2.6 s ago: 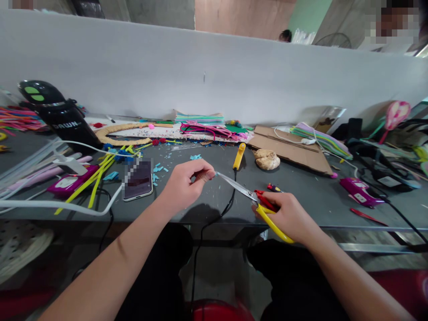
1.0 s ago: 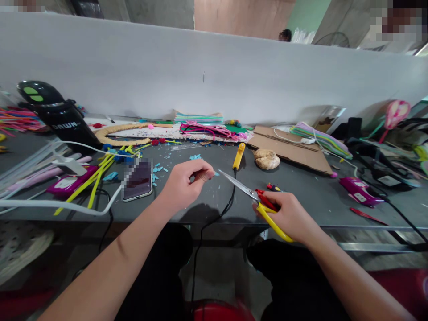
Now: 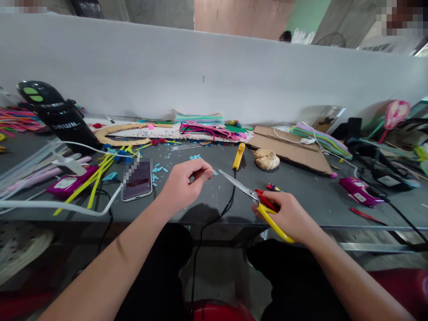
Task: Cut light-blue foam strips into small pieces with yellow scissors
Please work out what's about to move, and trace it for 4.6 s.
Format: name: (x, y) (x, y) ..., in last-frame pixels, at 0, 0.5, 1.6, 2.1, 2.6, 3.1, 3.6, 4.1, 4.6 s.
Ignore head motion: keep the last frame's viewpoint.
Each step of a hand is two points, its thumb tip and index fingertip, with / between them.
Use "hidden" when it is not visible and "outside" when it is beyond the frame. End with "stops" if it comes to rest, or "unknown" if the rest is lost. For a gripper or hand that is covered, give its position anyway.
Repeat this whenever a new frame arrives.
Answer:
left hand: (212, 172)/(210, 179) (210, 166)/(205, 183) (212, 165)/(204, 185) (212, 166)/(202, 185) (212, 165)/(202, 184) (212, 165)/(202, 184) (213, 166)/(204, 184) stops

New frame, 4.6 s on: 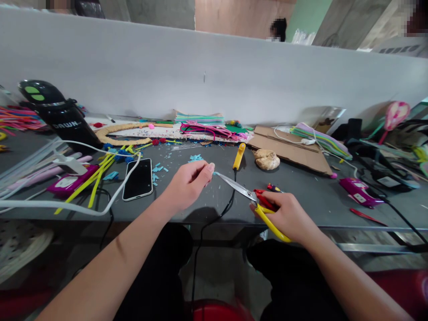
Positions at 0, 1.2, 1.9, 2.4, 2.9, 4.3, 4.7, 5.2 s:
yellow and red handled scissors: (254, 197) (248, 204) (247, 201) (250, 199) (257, 191) (252, 192) stops
small light-blue foam strip: hidden hidden hidden (183, 161) (213, 175) stops
left hand: (215, 167)/(206, 184) (170, 153)/(167, 165) (162, 169)/(165, 168) (177, 164)/(179, 164) (210, 177)/(210, 180) (209, 174)/(210, 177) stops
right hand: (259, 210)/(268, 213) (258, 211)/(264, 207) (258, 212)/(265, 212) (258, 209)/(268, 210) (258, 205)/(271, 205) (254, 205)/(266, 208) stops

